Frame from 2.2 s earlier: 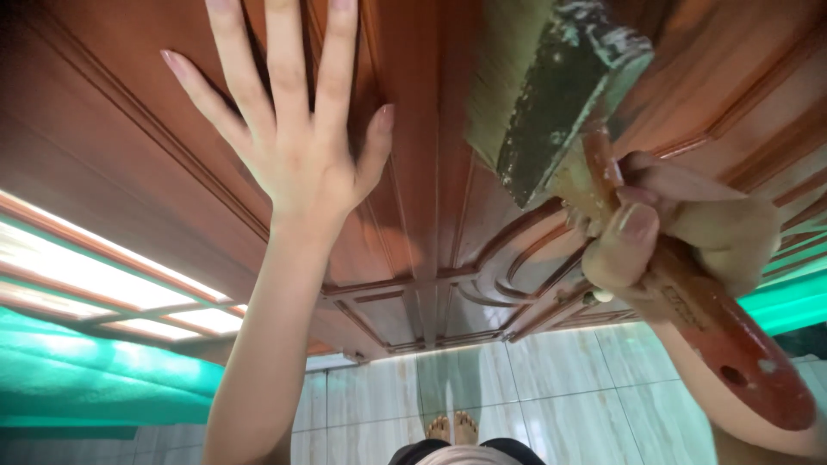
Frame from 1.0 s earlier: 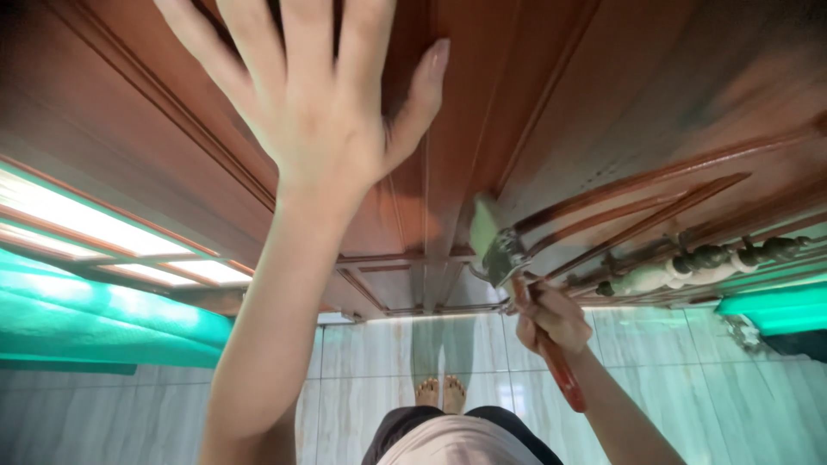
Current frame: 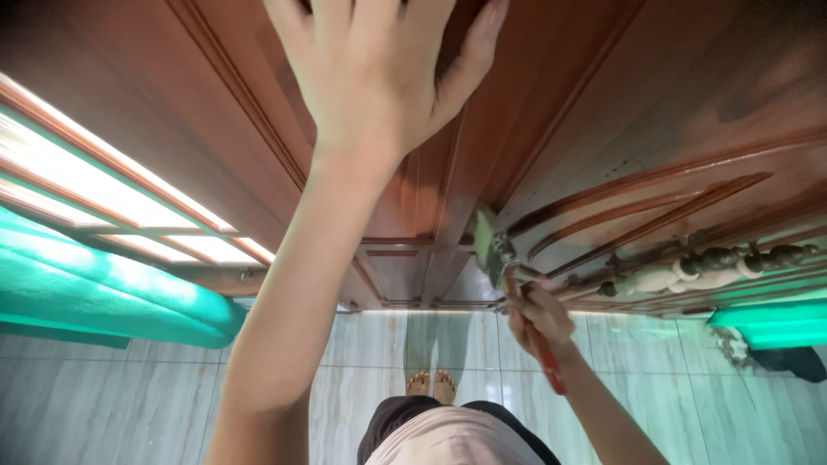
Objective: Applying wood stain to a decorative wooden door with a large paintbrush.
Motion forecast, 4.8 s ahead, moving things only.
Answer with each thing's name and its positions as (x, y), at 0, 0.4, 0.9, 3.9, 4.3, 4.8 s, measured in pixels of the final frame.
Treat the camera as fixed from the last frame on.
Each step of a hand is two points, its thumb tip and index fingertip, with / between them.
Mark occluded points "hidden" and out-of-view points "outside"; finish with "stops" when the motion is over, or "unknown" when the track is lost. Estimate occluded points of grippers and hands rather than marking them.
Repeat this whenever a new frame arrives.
wide paintbrush with orange handle: (507, 271) (623, 209) (581, 203) (561, 306) (579, 299) (598, 277)
right hand: (511, 297)/(516, 297) (615, 269)/(613, 257) (632, 240)/(624, 235) (565, 331)/(564, 313) (572, 322)/(562, 317) (590, 303)/(578, 300)

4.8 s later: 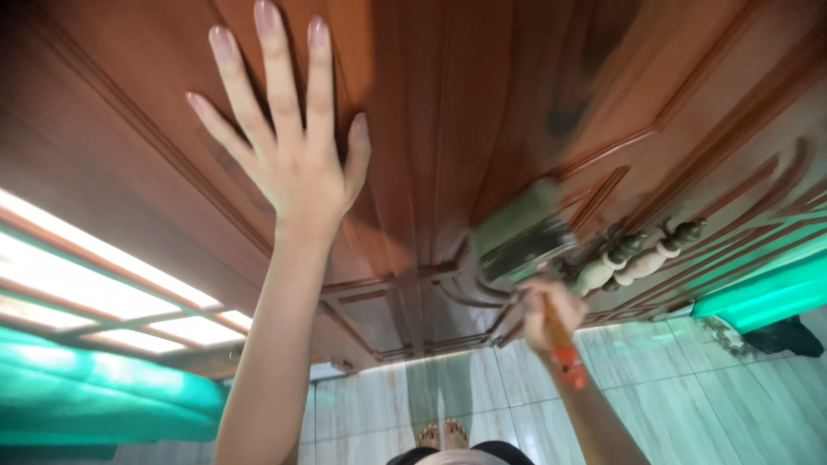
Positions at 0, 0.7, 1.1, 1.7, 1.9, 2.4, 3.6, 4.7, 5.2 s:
wide paintbrush with orange handle: (534, 265) (626, 227) (641, 222) (650, 223) (715, 178) outside outside outside outside
left hand: (355, 116)/(318, 28) (341, 115)/(295, 32) (339, 116)/(294, 35) (341, 122)/(295, 40) (342, 128)/(296, 47) (345, 130)/(306, 56) (345, 125)/(309, 53) (349, 126)/(314, 58) (347, 119)/(310, 53)
right hand: (533, 288)/(523, 288) (642, 254)/(616, 255) (661, 254)/(638, 250) (680, 245)/(654, 243) (761, 184)/(722, 191) outside outside outside outside

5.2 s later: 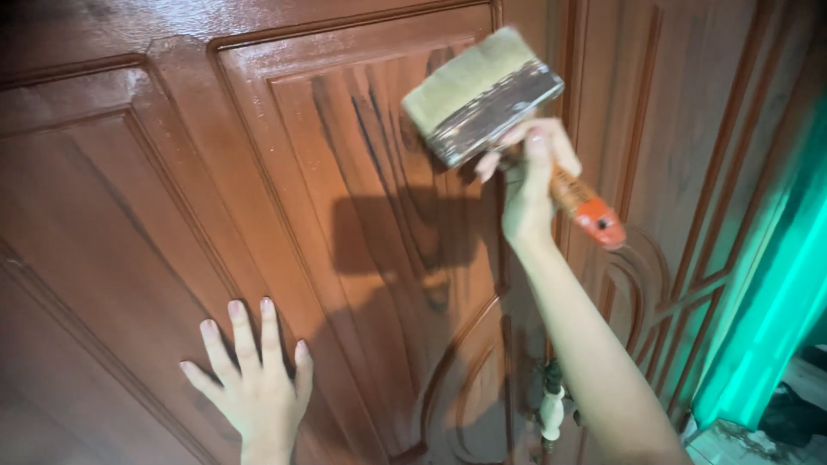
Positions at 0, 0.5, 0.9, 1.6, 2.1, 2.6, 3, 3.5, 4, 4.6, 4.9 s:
wide paintbrush with orange handle: (507, 129) (483, 170) (441, 173) (412, 186) (422, 181) (495, 205) (540, 205) (561, 186) (488, 187) (517, 215) (527, 256)
left hand: (298, 342)/(266, 306) (300, 343)/(270, 304) (305, 345)/(275, 305) (304, 347)/(275, 307) (302, 345)/(275, 305) (306, 343)/(278, 303) (308, 343)/(280, 304) stops
right hand: (544, 132)/(518, 144) (513, 165)/(494, 178) (464, 184)/(445, 194) (427, 185)/(414, 203) (436, 195)/(425, 212) (525, 186)/(506, 212) (572, 190)/(547, 207) (588, 183)/(566, 195) (515, 180)/(505, 196) (531, 218)/(524, 232) (546, 257)/(537, 273)

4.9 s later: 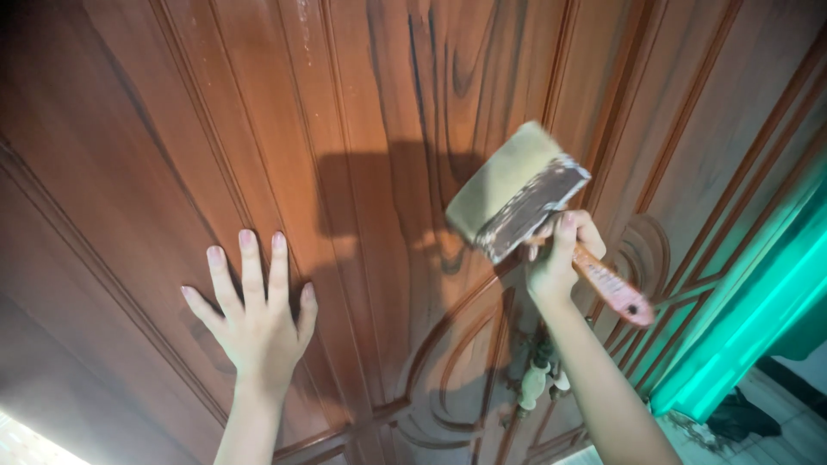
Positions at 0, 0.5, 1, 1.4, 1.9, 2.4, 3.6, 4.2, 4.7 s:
wide paintbrush with orange handle: (540, 217) (517, 276) (460, 306) (445, 284) (457, 234) (445, 237) (517, 273) (497, 291) (503, 298)
left hand: (305, 286)/(279, 240) (305, 283)/(280, 236) (302, 288)/(276, 240) (301, 287)/(275, 241) (300, 285)/(274, 240) (297, 286)/(271, 241) (298, 286)/(276, 238) (332, 346)/(368, 313) (330, 354)/(369, 324)
right hand: (562, 220)/(548, 235) (529, 278)/(522, 285) (468, 307)/(471, 315) (451, 288)/(449, 292) (448, 251)/(457, 254) (440, 256)/(442, 258) (527, 277)/(522, 283) (505, 295)/(502, 295) (507, 311)/(501, 313)

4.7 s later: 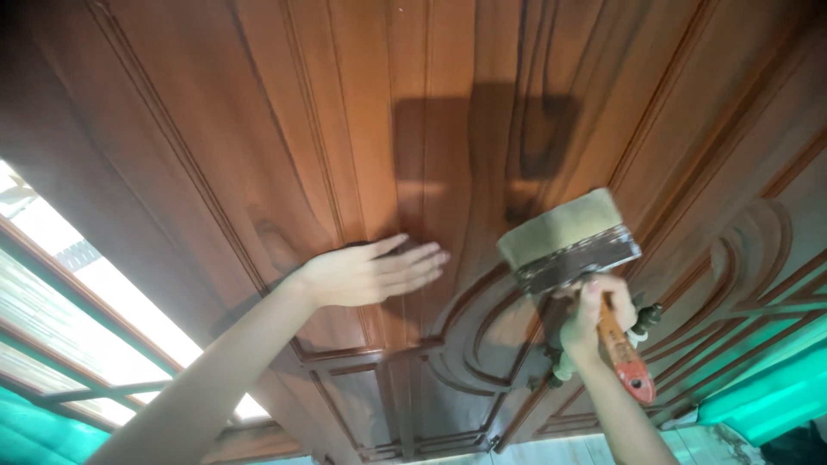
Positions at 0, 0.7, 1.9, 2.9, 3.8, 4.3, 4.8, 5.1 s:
wide paintbrush with orange handle: (584, 271) (564, 302) (505, 334) (495, 330) (598, 248) (554, 180) (573, 60) outside
left hand: (392, 283)/(435, 263) (363, 321)/(428, 309) (383, 296)/(427, 286) (386, 295)/(423, 277) (395, 284)/(438, 265) (369, 243)/(400, 201) (296, 109)/(304, 20) (322, 76)/outside
right hand: (585, 286)/(578, 287) (583, 308)/(579, 306) (501, 344)/(505, 339) (486, 347)/(487, 340) (610, 257)/(599, 257) (571, 189)/(566, 192) (592, 66)/(580, 72) outside

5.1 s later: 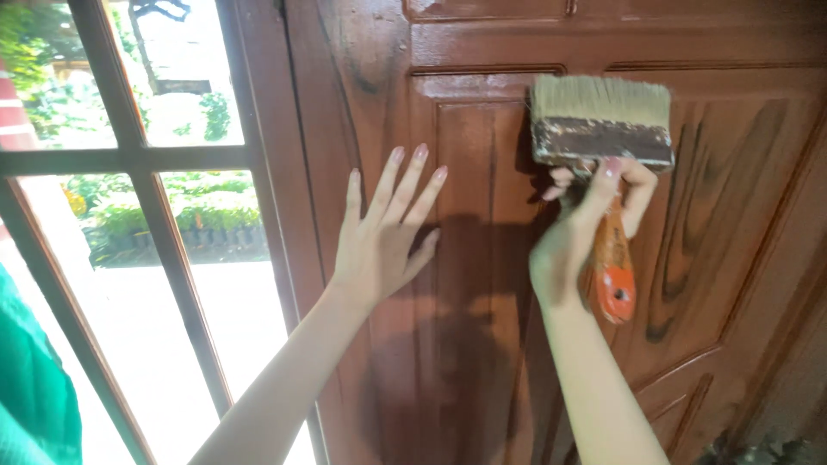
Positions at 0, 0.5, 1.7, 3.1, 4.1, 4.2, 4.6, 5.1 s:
wide paintbrush with orange handle: (603, 168) (568, 160) (559, 167) (537, 175) (470, 168) (482, 170) (557, 179) (631, 173)
left hand: (433, 236)/(442, 170) (444, 215)/(444, 152) (449, 222)/(452, 160) (413, 214)/(418, 159) (421, 214)/(413, 167) (419, 218)/(414, 166) (411, 218)/(417, 164) (413, 224)/(414, 171)
right hand: (610, 165)/(604, 168) (570, 155)/(565, 159) (574, 165)/(560, 173) (540, 172)/(521, 179) (462, 159)/(459, 168) (473, 163)/(469, 165) (557, 168)/(548, 177) (628, 157)/(619, 152)

